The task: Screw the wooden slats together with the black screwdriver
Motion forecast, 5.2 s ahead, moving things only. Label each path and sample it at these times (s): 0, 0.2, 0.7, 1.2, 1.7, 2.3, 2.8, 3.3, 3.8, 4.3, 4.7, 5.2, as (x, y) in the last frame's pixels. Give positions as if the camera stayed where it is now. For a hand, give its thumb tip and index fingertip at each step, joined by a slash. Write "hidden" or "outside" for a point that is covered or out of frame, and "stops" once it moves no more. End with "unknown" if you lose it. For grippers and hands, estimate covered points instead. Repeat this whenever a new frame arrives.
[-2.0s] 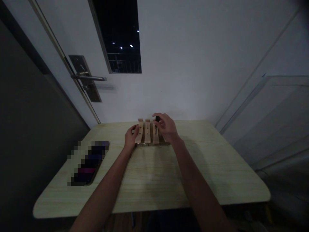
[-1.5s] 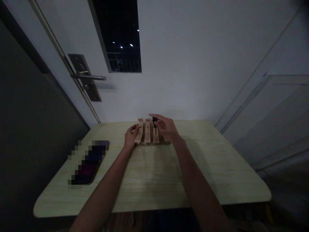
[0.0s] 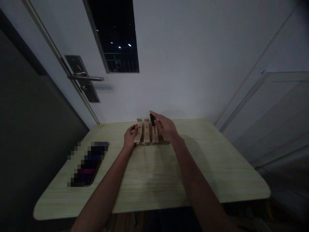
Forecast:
right hand: (155, 121)/(149, 114) (154, 123)/(149, 115) (151, 124)/(153, 119) (154, 123)/(150, 116) (152, 124)/(151, 118) (154, 122)/(153, 117) (154, 122)/(153, 115) (154, 124)/(148, 117) (153, 123)/(150, 117) (154, 122)/(151, 118) (156, 123)/(149, 113) (155, 123)/(149, 115)

